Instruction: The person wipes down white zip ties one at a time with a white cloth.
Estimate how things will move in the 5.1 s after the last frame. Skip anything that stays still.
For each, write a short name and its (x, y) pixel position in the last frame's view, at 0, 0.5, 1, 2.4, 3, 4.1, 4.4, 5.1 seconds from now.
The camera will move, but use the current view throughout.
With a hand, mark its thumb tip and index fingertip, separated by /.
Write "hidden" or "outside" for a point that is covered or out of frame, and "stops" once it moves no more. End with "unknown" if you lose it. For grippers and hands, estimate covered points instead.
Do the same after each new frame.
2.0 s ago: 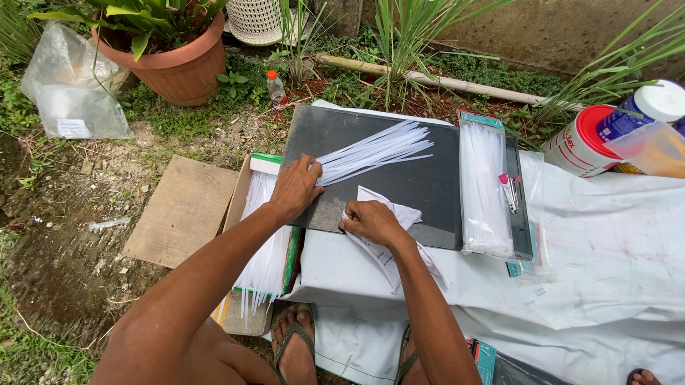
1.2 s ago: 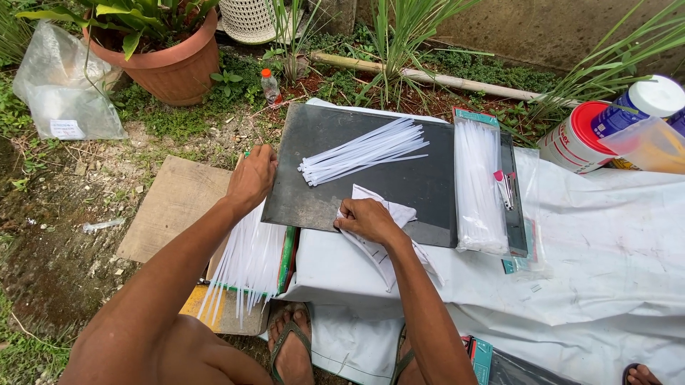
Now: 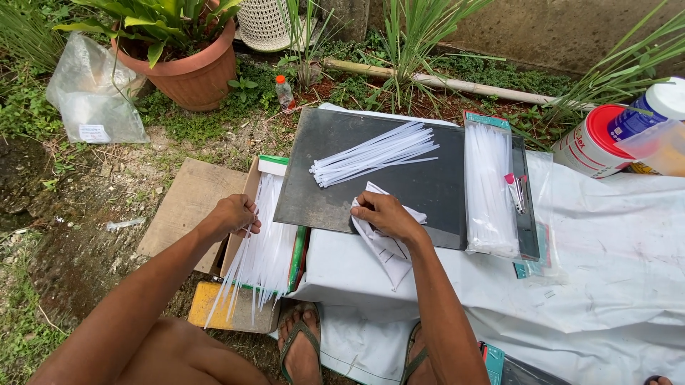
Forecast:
white cloth: (387, 233) (364, 214) (363, 222) (381, 229) (401, 206) (373, 193) (419, 182) (360, 199)
white zip tie: (233, 260) (340, 249) (343, 249) (348, 184) (336, 109) (400, 147) (400, 163) (392, 102)
left hand: (254, 218)/(255, 214) (346, 223)/(349, 218) (348, 219)/(347, 219) (273, 142)/(276, 141) (252, 135)/(256, 140) (348, 192)/(342, 200) (329, 191)/(322, 197) (344, 173)/(342, 176)
right hand: (353, 211)/(358, 216) (370, 177)/(364, 175) (343, 192)/(344, 191) (369, 198)/(374, 205) (411, 167)/(405, 173) (393, 160)/(394, 162) (451, 147)/(450, 150) (369, 165)/(366, 164)

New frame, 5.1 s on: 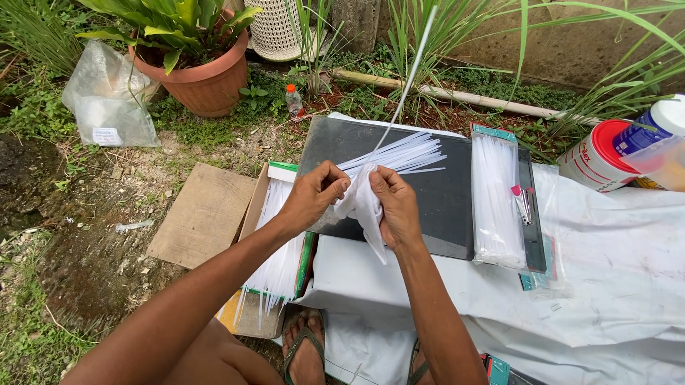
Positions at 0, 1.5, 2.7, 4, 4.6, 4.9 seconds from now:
white cloth: (363, 205) (377, 206) (361, 214) (406, 222) (405, 218) (404, 216)
white zip tie: (396, 112) (442, 130) (442, 149) (384, 167) hidden hidden
left hand: (348, 180)/(346, 183) (370, 174)/(369, 176) (356, 194)/(357, 198) (334, 181)/(332, 179) (260, 221)/(255, 219) (267, 244)/(263, 235)
right hand: (372, 173)/(370, 171) (384, 166)/(383, 172) (369, 185)/(371, 188) (367, 227)/(373, 227) (359, 216)/(363, 214) (359, 213)/(359, 202)

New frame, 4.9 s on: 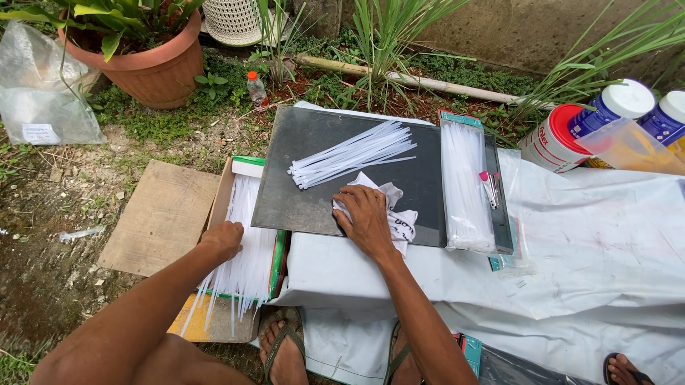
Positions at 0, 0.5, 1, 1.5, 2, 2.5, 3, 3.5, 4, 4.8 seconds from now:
white cloth: (381, 211) (381, 211) (376, 209) (377, 207) (345, 203) (355, 215) (349, 224) (359, 229) (424, 216) (359, 206)
white zip tie: (214, 267) (214, 256) (289, 255) (334, 248) (345, 248) (354, 242) (353, 246) (368, 224) (328, 129) (393, 135)
left hand: (240, 245)/(234, 235) (224, 215)/(225, 212) (294, 215)/(294, 201) (339, 221)/(338, 218) (349, 221)/(347, 221) (344, 180)/(345, 176) (347, 194)/(348, 187) (324, 186)/(316, 180) (227, 116)/(225, 115) (351, 189)/(347, 195)
right hand: (335, 209)/(335, 198) (334, 209)/(334, 201) (343, 203)/(343, 188) (355, 220)/(358, 210) (348, 190)/(343, 193) (351, 184)/(352, 195) (349, 190)/(347, 202) (355, 200)/(357, 210) (421, 178)/(418, 184) (373, 171)/(364, 177)

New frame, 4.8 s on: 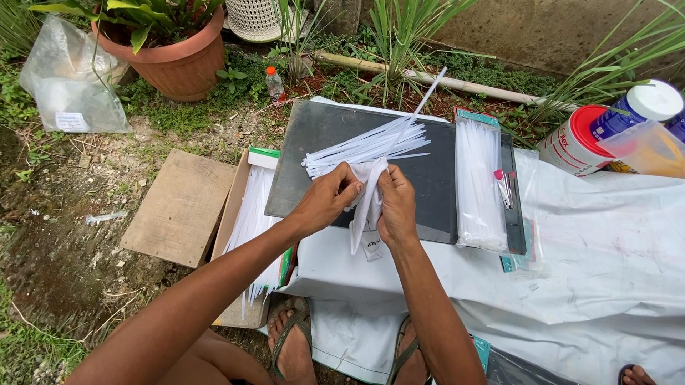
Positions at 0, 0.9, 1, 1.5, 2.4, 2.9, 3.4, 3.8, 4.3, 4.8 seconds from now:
white cloth: (367, 201) (454, 180) (415, 179) (363, 202) (385, 181) (456, 174) (451, 180) (477, 184) (415, 188) (398, 213)
white zip tie: (402, 130) (382, 125) (385, 118) (424, 115) (431, 139) (380, 158) (374, 154) (368, 134) (368, 147) hidden
left hand: (359, 183)/(355, 189) (336, 174)/(333, 180) (354, 171)/(351, 178) (368, 172)/(363, 177) (357, 197)/(352, 198) (305, 177)/(300, 176) (302, 168)/(299, 168) (305, 165)/(301, 165) (317, 176)/(312, 171) (254, 216)/(247, 213)
right hand: (382, 166)/(373, 172) (489, 151)/(481, 144) (446, 151)/(436, 151) (383, 168)/(372, 174) (419, 153)/(418, 158) (500, 147)/(497, 150) (491, 149)/(492, 156) (523, 152)/(522, 161) (423, 157)/(427, 166) (355, 213)/(359, 213)

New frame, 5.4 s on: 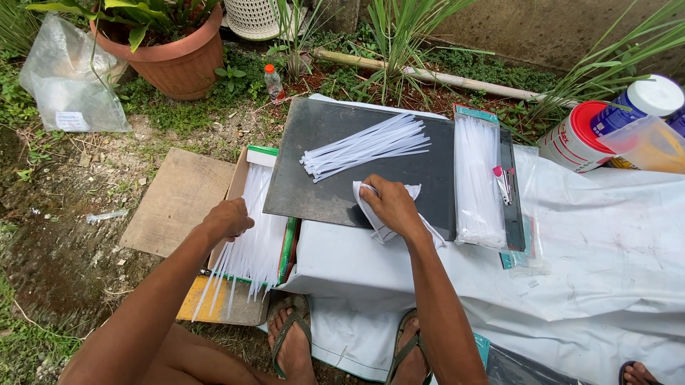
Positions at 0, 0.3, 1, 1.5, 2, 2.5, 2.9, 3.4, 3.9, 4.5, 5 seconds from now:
white cloth: (390, 212) (370, 200) (353, 188) (360, 190) (366, 194) (348, 205) (393, 191) (444, 178) (409, 190) (364, 198) (469, 171)
white zip tie: (226, 248) (235, 219) (344, 230) (345, 227) (371, 227) (361, 208) (377, 170) (369, 154) (405, 124) (416, 129) (395, 152)
left hand: (249, 223)/(243, 219) (229, 226)/(225, 225) (338, 251)/(335, 248) (337, 250)/(337, 245) (335, 209)/(336, 214) (333, 180)/(332, 177) (301, 150)/(299, 149) (284, 151)/(285, 148) (313, 149)/(315, 150) (348, 187)/(347, 188) (318, 184)/(318, 183)
right hand: (361, 188)/(363, 195) (378, 169)/(371, 175) (388, 164)/(371, 158) (385, 165)/(371, 160) (375, 160)/(362, 160) (342, 188)/(345, 196) (387, 174)/(388, 182) (448, 155)/(446, 164) (416, 155)/(407, 154) (364, 168)/(364, 172) (510, 138)/(501, 139)

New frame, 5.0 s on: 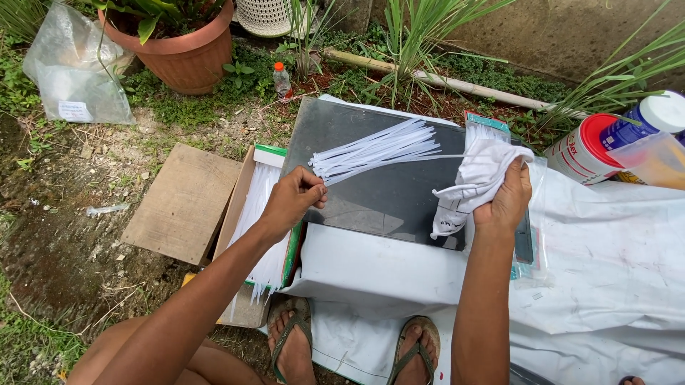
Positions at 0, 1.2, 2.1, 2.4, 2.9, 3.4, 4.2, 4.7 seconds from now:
white cloth: (475, 182) (448, 182) (474, 183) (369, 203) (359, 211) (358, 217) (353, 210) (365, 207)
white zip tie: (401, 159) (425, 170) (382, 160) (393, 154) (393, 133) (380, 135) (422, 123) (418, 145)
left hand: (322, 188)/(322, 187) (339, 207)/(340, 204) (312, 179)/(314, 178) (328, 177)/(328, 175) (343, 197)/(342, 192) (343, 198)/(336, 197) (339, 191)/(336, 192) (339, 195)/(333, 196)
right hand: (519, 152)/(509, 151) (482, 144)/(472, 149) (490, 152)/(479, 145) (377, 177)/(369, 177) (349, 183)/(351, 187) (347, 195)/(353, 196) (345, 185)/(348, 185) (373, 174)/(372, 175)

